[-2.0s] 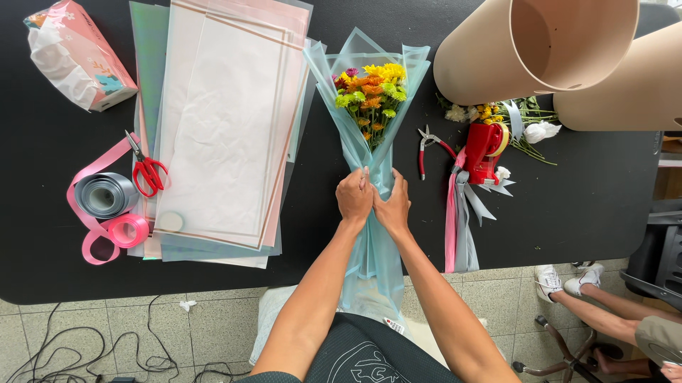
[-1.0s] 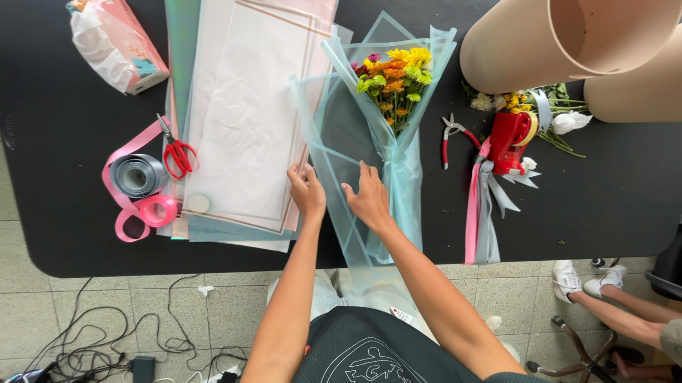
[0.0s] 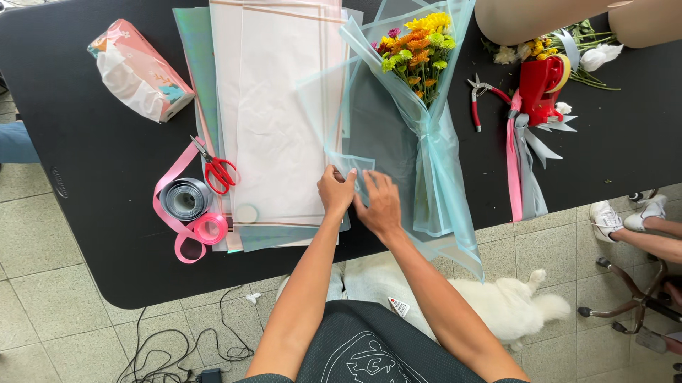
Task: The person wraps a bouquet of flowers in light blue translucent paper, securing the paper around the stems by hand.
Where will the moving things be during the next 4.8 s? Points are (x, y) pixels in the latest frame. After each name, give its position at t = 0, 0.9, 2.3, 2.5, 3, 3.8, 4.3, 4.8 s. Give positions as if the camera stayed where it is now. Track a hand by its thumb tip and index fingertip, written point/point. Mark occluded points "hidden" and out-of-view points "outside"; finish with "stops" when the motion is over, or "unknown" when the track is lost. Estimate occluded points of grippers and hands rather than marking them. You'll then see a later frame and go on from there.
left hand: (352, 173)/(343, 176) (374, 171)/(364, 171) (411, 140)/(411, 153) (417, 137)/(415, 152) (415, 137)/(410, 154) (401, 152)/(383, 157) (397, 149)/(396, 158) (415, 135)/(412, 148)
right hand: (355, 194)/(363, 173) (377, 181)/(376, 167) (428, 156)/(437, 135) (428, 157)/(436, 135) (429, 151)/(437, 132) (428, 153)/(437, 133) (427, 153)/(436, 133) (427, 155)/(431, 136)

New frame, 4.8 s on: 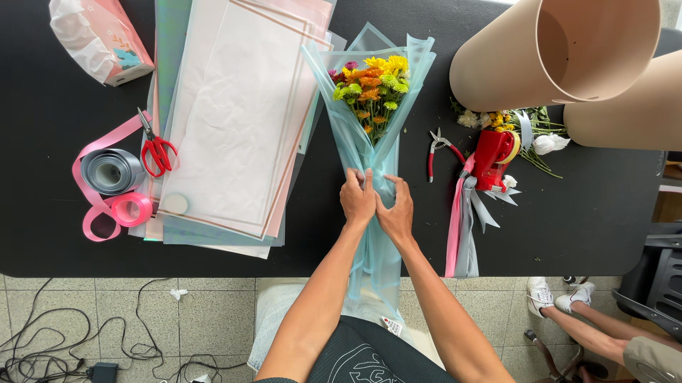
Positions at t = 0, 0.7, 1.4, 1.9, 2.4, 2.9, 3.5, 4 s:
left hand: (367, 170)/(362, 181) (361, 157)/(356, 171) (365, 172)/(358, 170) (363, 176)/(362, 177) (370, 165)/(371, 169) (365, 165)/(369, 174) (373, 165)/(367, 161) (364, 162)/(356, 157)
right hand: (374, 192)/(383, 175) (367, 191)/(388, 163) (368, 192)/(386, 165) (375, 178)/(388, 170) (366, 177)/(383, 171) (369, 170)/(384, 168) (372, 180)/(376, 173) (372, 165)/(373, 165)

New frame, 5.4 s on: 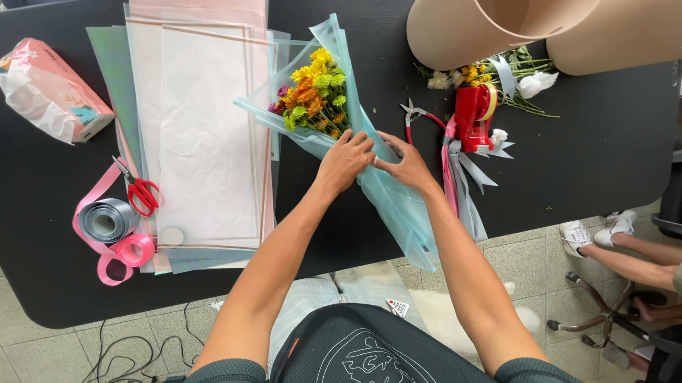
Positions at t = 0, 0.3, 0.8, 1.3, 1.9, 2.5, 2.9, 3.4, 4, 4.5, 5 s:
flower bouquet in light blue translucent paper: (352, 147) (353, 145) (348, 148) (344, 148) (344, 150) (341, 150) (340, 149) (330, 149) stops
left hand: (359, 161)/(366, 158) (357, 172)/(360, 166) (343, 179)/(346, 181) (339, 185)/(343, 174) (333, 173)/(339, 174) (352, 165)/(326, 162) (348, 170)/(326, 168) (309, 183)/(300, 181) (334, 168)/(328, 162) (333, 157)/(329, 160) (332, 160)/(328, 164)
right hand: (370, 161)/(377, 132) (380, 170)/(379, 159) (361, 168)/(366, 156) (354, 177)/(364, 155) (355, 174)/(354, 162) (365, 162)/(357, 154) (348, 168)/(348, 162) (338, 185)/(346, 156) (345, 180)/(343, 160) (346, 178)/(342, 159) (346, 179)/(338, 157)

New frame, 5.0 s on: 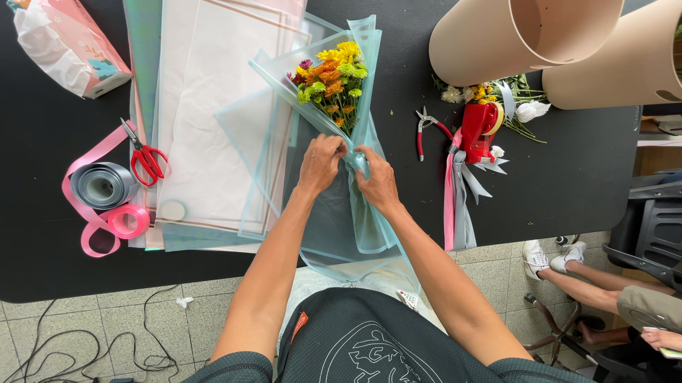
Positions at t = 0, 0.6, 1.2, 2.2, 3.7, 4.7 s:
flower bouquet in light blue translucent paper: (350, 140) (347, 143) (348, 141) (334, 133) stops
left hand: (346, 152)/(341, 155) (342, 157)/(338, 154) (333, 151)/(324, 147) (256, 186)/(221, 178) (258, 169)/(247, 168) (303, 166)/(303, 172)
right hand: (359, 172)/(355, 149) (355, 174)/(343, 165) (355, 169)/(349, 158) (331, 159)/(359, 144) (262, 204)/(273, 188) (333, 174)/(342, 160)

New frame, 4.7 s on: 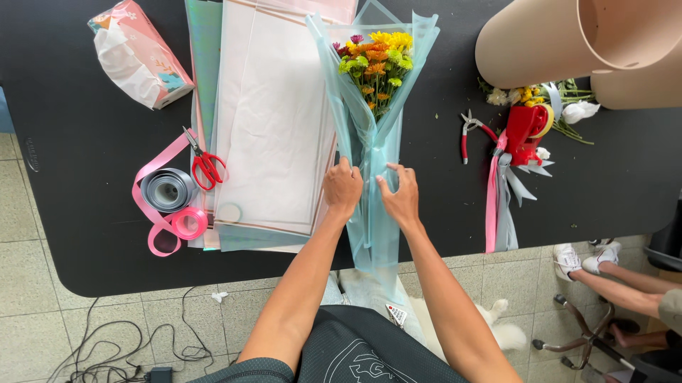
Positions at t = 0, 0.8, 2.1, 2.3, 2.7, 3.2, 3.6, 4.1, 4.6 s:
left hand: (348, 171)/(349, 177) (338, 153)/(341, 160) (376, 147)/(368, 150) (372, 147)/(359, 147) (351, 145)/(350, 150) (364, 146)/(361, 141) (368, 139)/(368, 140) (368, 138)/(335, 134) (370, 137)/(338, 139)
right hand: (378, 179)/(387, 165) (367, 156)/(383, 139) (382, 150)/(381, 141) (385, 148)/(396, 136) (380, 140)/(395, 128) (369, 154)/(375, 142) (375, 145)/(373, 140) (370, 136)/(375, 137) (374, 138)/(378, 135)

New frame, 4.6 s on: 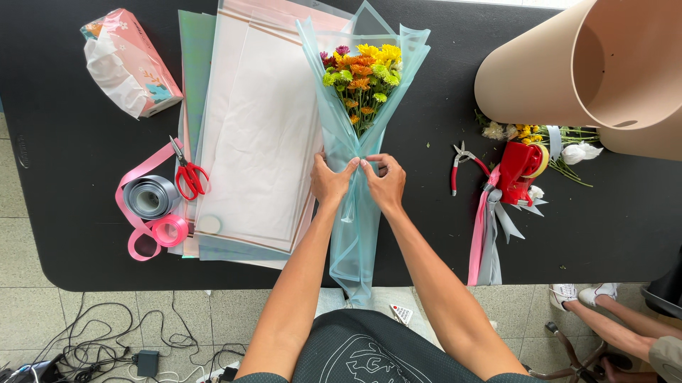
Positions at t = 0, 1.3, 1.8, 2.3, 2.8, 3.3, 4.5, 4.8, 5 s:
flower bouquet in light blue translucent paper: (358, 148) (360, 149) (367, 149) (382, 145) (391, 165) (423, 191) (433, 198) stops
left hand: (359, 160)/(328, 157) (356, 165)/(350, 176) (361, 169)/(363, 175) (361, 170)/(376, 165) (389, 178)/(406, 165) (423, 204)/(428, 194) (431, 212)/(438, 203) stops
right hand: (363, 162)/(367, 158) (365, 163)/(369, 155) (377, 163)/(377, 158) (382, 169)/(394, 151) (405, 184)/(406, 171) (430, 207)/(437, 198) (517, 207)/(513, 210) (507, 211)/(505, 214) (501, 207)/(498, 209)

